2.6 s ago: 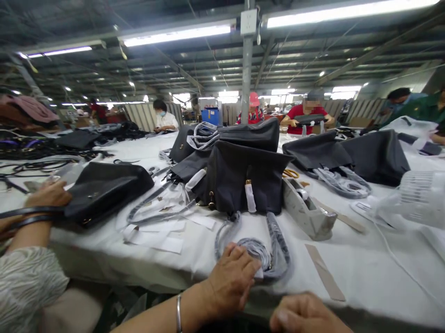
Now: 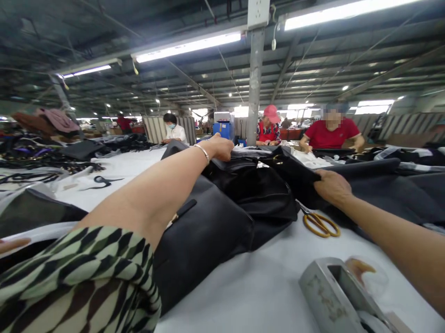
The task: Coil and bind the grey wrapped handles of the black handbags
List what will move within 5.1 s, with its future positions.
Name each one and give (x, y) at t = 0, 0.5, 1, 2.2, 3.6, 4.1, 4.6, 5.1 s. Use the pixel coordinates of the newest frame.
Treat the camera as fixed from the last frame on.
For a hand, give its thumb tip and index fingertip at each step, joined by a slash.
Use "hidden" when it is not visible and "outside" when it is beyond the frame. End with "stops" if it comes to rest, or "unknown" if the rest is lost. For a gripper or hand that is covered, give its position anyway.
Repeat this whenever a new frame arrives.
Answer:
black handbag with wrapped handles: (289, 174) hidden (237, 235) (216, 239) (202, 274) outside (238, 259) (234, 236)
left hand: (226, 156)/(228, 153) (211, 14)/(204, 20) outside outside unknown

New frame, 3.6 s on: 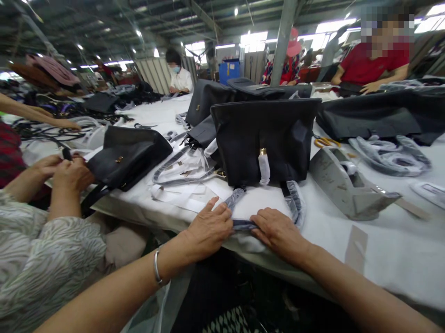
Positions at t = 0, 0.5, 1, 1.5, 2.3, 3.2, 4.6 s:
black handbag with wrapped handles: (264, 143) (270, 140) (292, 122) (281, 126) (281, 130) (268, 137) (270, 139)
left hand: (231, 228)/(230, 225) (241, 142)/(237, 142) (258, 145)/(252, 129) (249, 218)/(246, 216) (253, 214)/(248, 208) (253, 221)/(248, 216) (259, 195)/(252, 190)
right hand: (255, 232)/(255, 225) (253, 232)/(259, 235) (251, 222)/(255, 224) (307, 208)/(303, 208) (267, 211)/(267, 208) (315, 217)/(304, 210) (311, 201)/(318, 216)

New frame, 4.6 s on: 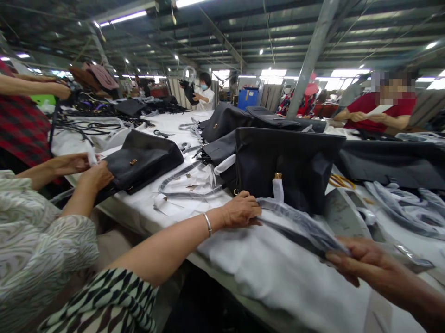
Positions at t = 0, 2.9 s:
left hand: (265, 228)/(257, 220) (104, 166)/(106, 174)
right hand: (325, 251)/(332, 271) (183, 151)/(186, 149)

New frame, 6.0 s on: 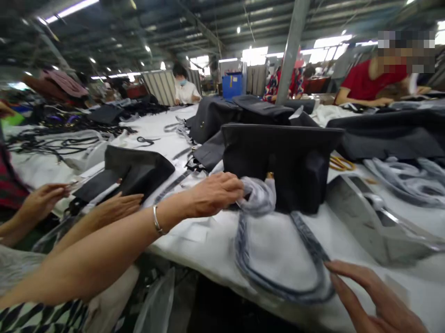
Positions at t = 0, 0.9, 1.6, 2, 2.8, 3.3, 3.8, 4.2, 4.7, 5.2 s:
coiled grey wrapped strap: (256, 196) (300, 269) (301, 272) (300, 273) (292, 260) (295, 271) (293, 272) (295, 265) (292, 265) (291, 264)
beige paper strip: (397, 290) (397, 290) (397, 290) (397, 290) (397, 290) (397, 290) (397, 290) (397, 290) (397, 290) (377, 289)
left hand: (232, 199)/(240, 196) (301, 286)/(283, 272) (305, 309)/(302, 281) (308, 314)/(303, 290) (304, 294)/(295, 278) (296, 296)/(299, 282) (292, 300)/(295, 292) (287, 286)/(297, 281) (287, 286)/(296, 279) (292, 288)/(297, 276)
right hand: (341, 293)/(337, 280) (342, 315)/(327, 291) (330, 301)/(313, 268) (303, 226)/(309, 224) (301, 219)/(305, 211) (309, 298)/(306, 294) (335, 317)/(318, 302) outside (412, 331)/(404, 314) (397, 315)/(401, 313)

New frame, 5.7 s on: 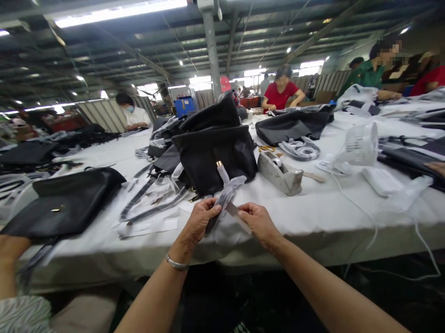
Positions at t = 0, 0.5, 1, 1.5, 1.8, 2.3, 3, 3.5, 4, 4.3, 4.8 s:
coiled grey wrapped strap: (224, 199) (239, 209) (238, 206) (241, 213) (238, 211) (239, 211) (240, 211) (242, 212) (243, 211) (242, 211) (237, 209)
beige paper strip: (238, 217) (251, 231) (251, 228) (248, 235) (248, 235) (248, 235) (248, 235) (248, 235) (245, 232) (246, 233) (244, 228)
left hand: (224, 208)/(223, 204) (238, 221)/(240, 211) (238, 221)/(239, 213) (243, 228)/(246, 220) (244, 228)/(247, 218) (241, 226)/(240, 219) (243, 228)/(243, 209) (245, 226)/(245, 218) (244, 226)/(245, 218) (242, 224)/(244, 216) (240, 217)/(240, 214)
right hand: (238, 214)/(238, 214) (247, 221)/(243, 219) (242, 220)/(239, 214) (266, 208)/(263, 210) (244, 212)/(237, 216) (245, 215)/(241, 219) (250, 212)/(242, 215) (256, 217)/(250, 217) (249, 238)/(244, 236) (249, 234)/(246, 238) (255, 229)/(239, 221)

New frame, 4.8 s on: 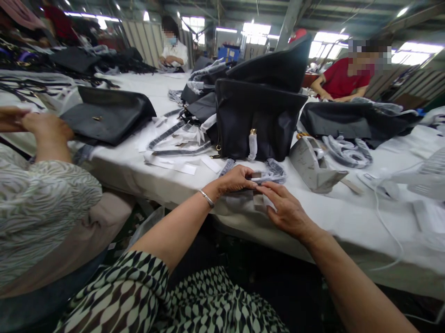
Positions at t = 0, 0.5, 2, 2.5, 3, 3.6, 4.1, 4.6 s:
left hand: (259, 187)/(258, 185) (258, 193)/(262, 189) (255, 190)/(262, 192) (253, 191)/(258, 194) (261, 196)/(256, 196) (259, 192)/(258, 192) stops
right hand: (269, 204)/(256, 190) (261, 196)/(255, 195) (264, 192)/(261, 193) (267, 197)/(257, 194) (270, 204)/(258, 195) (328, 162)/(332, 169) (329, 160)/(332, 163) (357, 173)/(354, 179)

